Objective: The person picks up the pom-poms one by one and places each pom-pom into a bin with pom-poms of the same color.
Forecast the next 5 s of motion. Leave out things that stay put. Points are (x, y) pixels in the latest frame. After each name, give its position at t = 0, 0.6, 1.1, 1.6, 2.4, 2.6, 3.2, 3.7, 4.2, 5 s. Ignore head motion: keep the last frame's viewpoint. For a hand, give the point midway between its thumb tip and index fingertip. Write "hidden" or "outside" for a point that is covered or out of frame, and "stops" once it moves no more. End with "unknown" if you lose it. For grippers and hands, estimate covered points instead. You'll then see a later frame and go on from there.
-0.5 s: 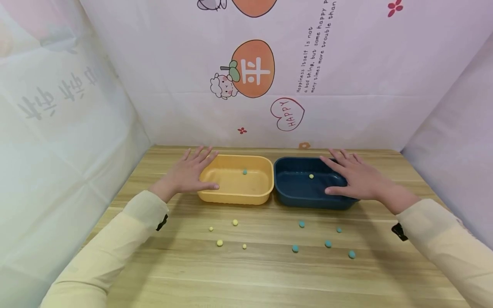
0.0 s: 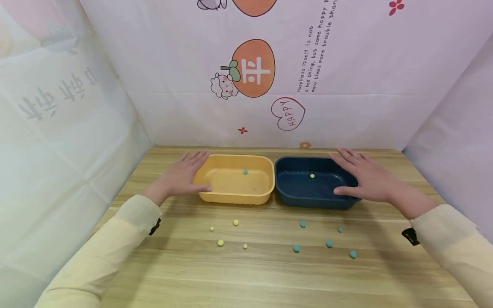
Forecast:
teal pom-pom: (353, 254) (353, 254) (353, 254) (353, 254) (353, 254) (353, 254) (353, 254) (353, 252) (354, 247) (345, 216)
left hand: (215, 171) (206, 177) (205, 179) unknown
right hand: (337, 173) (353, 182) (365, 198) (363, 219) (354, 247) (354, 250) (354, 253) (354, 254) (357, 248) (349, 217)

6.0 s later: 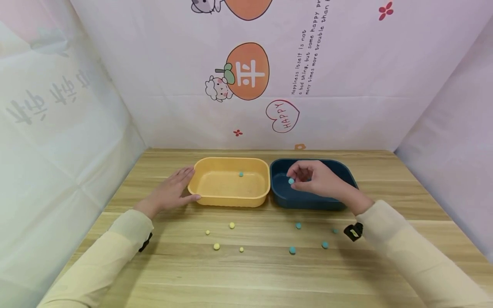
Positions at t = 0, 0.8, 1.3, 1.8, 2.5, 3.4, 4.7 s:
teal pom-pom: (291, 181) (254, 173) (248, 174) (252, 195) hidden hidden hidden
right hand: (295, 182) (258, 175) (250, 176) (255, 173) (276, 177) (321, 200) (339, 231)

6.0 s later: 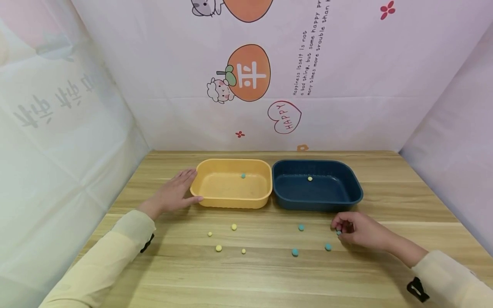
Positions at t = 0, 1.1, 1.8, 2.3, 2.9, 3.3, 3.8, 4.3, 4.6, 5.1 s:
small teal pom-pom: (339, 233) (339, 222) (318, 197) (294, 184) (269, 172) (252, 170) (243, 171) (250, 187) (253, 197) hidden
right hand: (340, 234) (341, 223) (320, 198) (297, 185) (271, 171) (254, 170) (245, 170) (246, 171) (248, 169) (254, 167)

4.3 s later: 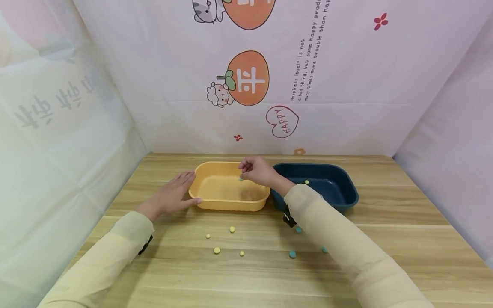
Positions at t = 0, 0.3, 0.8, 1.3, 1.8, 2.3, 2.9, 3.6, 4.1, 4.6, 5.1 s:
small teal pom-pom: (248, 189) (252, 199) hidden hidden hidden hidden hidden hidden hidden hidden hidden
right hand: (245, 173) (247, 172) (253, 169) (268, 172) (291, 185) (312, 202) (320, 228) (325, 246) stops

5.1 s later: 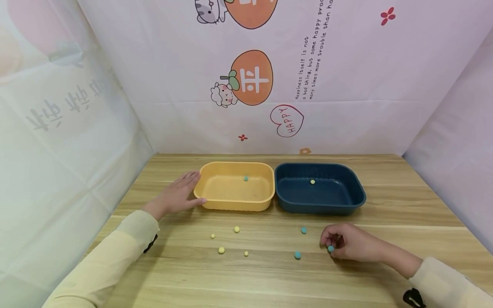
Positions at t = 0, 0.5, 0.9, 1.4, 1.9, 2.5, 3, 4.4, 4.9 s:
teal pom-pom: (330, 248) (326, 236) (320, 222) (298, 203) (276, 188) (255, 176) (247, 175) (244, 192) (244, 192)
right hand: (332, 251) (327, 237) (322, 223) (299, 205) (278, 188) (256, 176) (248, 175) (248, 172) (262, 169)

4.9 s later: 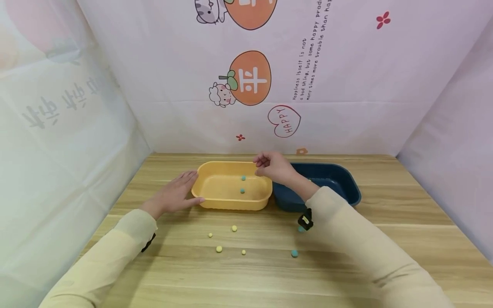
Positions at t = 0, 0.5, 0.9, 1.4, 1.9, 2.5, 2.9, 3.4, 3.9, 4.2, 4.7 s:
teal pom-pom: (294, 253) (294, 253) (294, 253) (294, 253) (294, 253) (295, 253) (294, 252) (294, 250) (291, 243) (287, 232) (277, 209)
right hand: (260, 169) (284, 181) (296, 203) (295, 229) (295, 246) (297, 254) (296, 255) (296, 254) (292, 245) (289, 232) (278, 211)

